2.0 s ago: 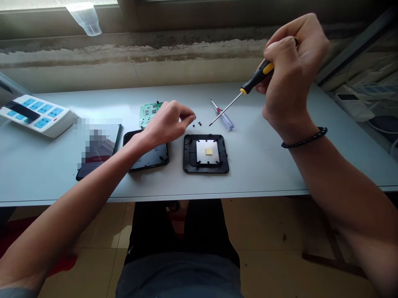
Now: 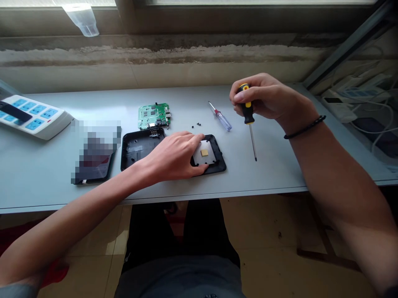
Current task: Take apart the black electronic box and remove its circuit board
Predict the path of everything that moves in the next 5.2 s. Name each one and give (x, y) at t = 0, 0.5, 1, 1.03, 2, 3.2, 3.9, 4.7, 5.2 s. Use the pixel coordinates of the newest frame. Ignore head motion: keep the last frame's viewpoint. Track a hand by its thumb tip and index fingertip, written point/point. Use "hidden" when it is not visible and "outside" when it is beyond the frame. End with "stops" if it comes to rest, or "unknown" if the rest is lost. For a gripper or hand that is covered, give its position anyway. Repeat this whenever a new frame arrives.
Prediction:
black and yellow screwdriver: (248, 112) (258, 106) (278, 118) (278, 122) (250, 153) (252, 158) stops
left hand: (204, 163)/(200, 146) (203, 163)/(200, 145) (204, 163)/(197, 150) (204, 163)/(197, 150) (204, 164)/(200, 148) (202, 162)/(188, 148) (202, 163)/(191, 146) (201, 163)/(190, 151) (199, 162)/(195, 148)
right hand: (231, 100)/(235, 103) (244, 91)/(249, 95) (277, 118)/(293, 107) (277, 124)/(293, 112) (249, 156)/(252, 156) (216, 159)/(213, 140) (208, 164)/(208, 152) stops

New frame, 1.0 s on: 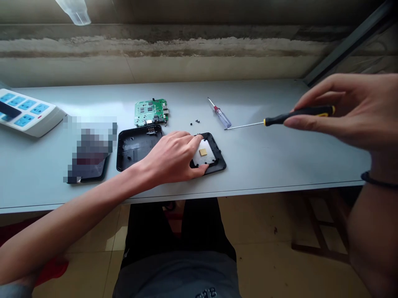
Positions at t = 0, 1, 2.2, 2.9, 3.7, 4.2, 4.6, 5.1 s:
black and yellow screwdriver: (280, 119) (250, 151) (252, 158) stops
left hand: (203, 162)/(195, 148) (202, 162)/(198, 146) (200, 161)/(186, 146) (200, 162)/(189, 144) (199, 162)/(188, 149) (197, 161)/(193, 146) (196, 162)/(195, 145) (199, 160)/(197, 143)
right hand: (279, 122)/(295, 109) (248, 155)/(251, 155) (215, 158)/(212, 138) (206, 163)/(206, 150) (205, 164)/(205, 150) (206, 163)/(205, 149) (205, 164)/(208, 149) (208, 160)/(210, 147)

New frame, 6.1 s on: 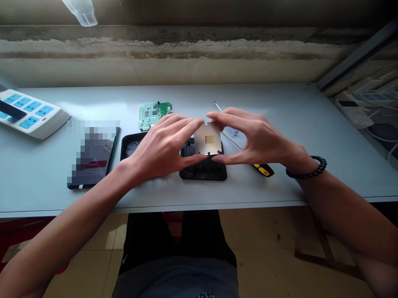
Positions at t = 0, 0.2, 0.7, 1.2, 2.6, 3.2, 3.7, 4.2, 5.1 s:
left hand: (204, 154)/(205, 124) (205, 153)/(207, 125) (202, 151)/(209, 123) (204, 151)/(208, 121) (198, 146)/(209, 121) (199, 145)/(209, 120) (199, 147)/(209, 120) (199, 146)/(210, 119) (213, 136)/(199, 144)
right hand: (213, 158)/(203, 119) (214, 156)/(204, 125) (212, 154)/(205, 123) (212, 152)/(204, 121) (211, 149)/(204, 118) stops

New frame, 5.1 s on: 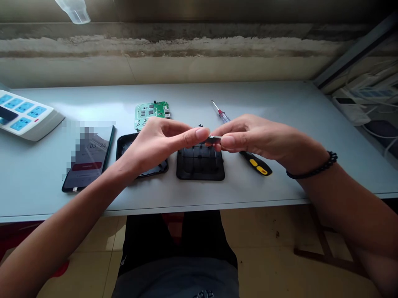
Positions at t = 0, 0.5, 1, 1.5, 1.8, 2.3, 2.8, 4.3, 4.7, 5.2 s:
square metal plate with yellow pad: (210, 139) (204, 138) (210, 141) (202, 143) (203, 138) (201, 138) (201, 136) (196, 112) stops
left hand: (209, 136)/(196, 143) (199, 123)/(189, 151) (209, 139)/(197, 142) (194, 153)/(203, 130) (196, 148)/(204, 129) (195, 149)/(201, 129) (197, 147)/(200, 128) (158, 116)/(169, 122) (155, 115)/(168, 121) (154, 118)/(166, 123)

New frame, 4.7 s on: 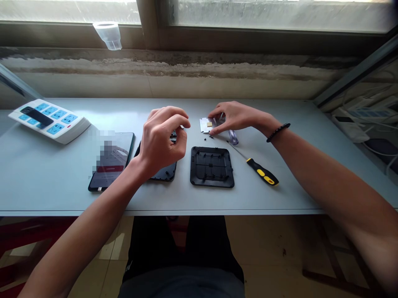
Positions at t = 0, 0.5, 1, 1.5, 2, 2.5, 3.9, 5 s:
black plastic box shell: (159, 168) (159, 168) (159, 168) (159, 168) (159, 168) (159, 168) (159, 168) (155, 161)
left hand: (178, 127)/(189, 133) (177, 129)/(187, 134) (176, 131)/(185, 138) (175, 132)/(185, 139) (175, 131)/(184, 138) (172, 128)/(183, 135) (163, 174)/(167, 171) (167, 188)/(174, 182)
right hand: (209, 137)/(213, 127) (209, 136)/(213, 126) (209, 136)/(212, 127) (209, 136)/(213, 127) (209, 136)/(212, 126) (208, 135)/(211, 126) (216, 147)/(217, 146) (216, 185)/(204, 157)

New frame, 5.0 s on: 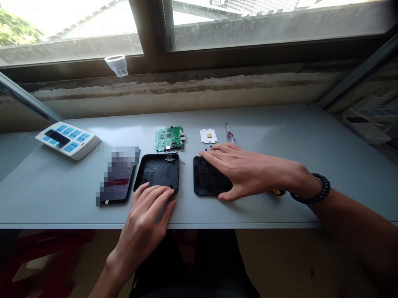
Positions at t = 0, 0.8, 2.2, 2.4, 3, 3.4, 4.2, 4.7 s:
left hand: (170, 201)/(176, 194) (155, 177)/(162, 180) (225, 241)/(197, 249) (223, 250)/(195, 250) (215, 243)/(193, 249) (215, 232)/(191, 242) (235, 223)/(205, 237) unknown
right hand: (218, 196)/(205, 167) (218, 134)/(223, 142) (220, 125)/(231, 139) (219, 128)/(231, 141) (211, 150)/(218, 156) (212, 141)/(219, 149) (215, 139)/(223, 147) (217, 142)/(226, 149)

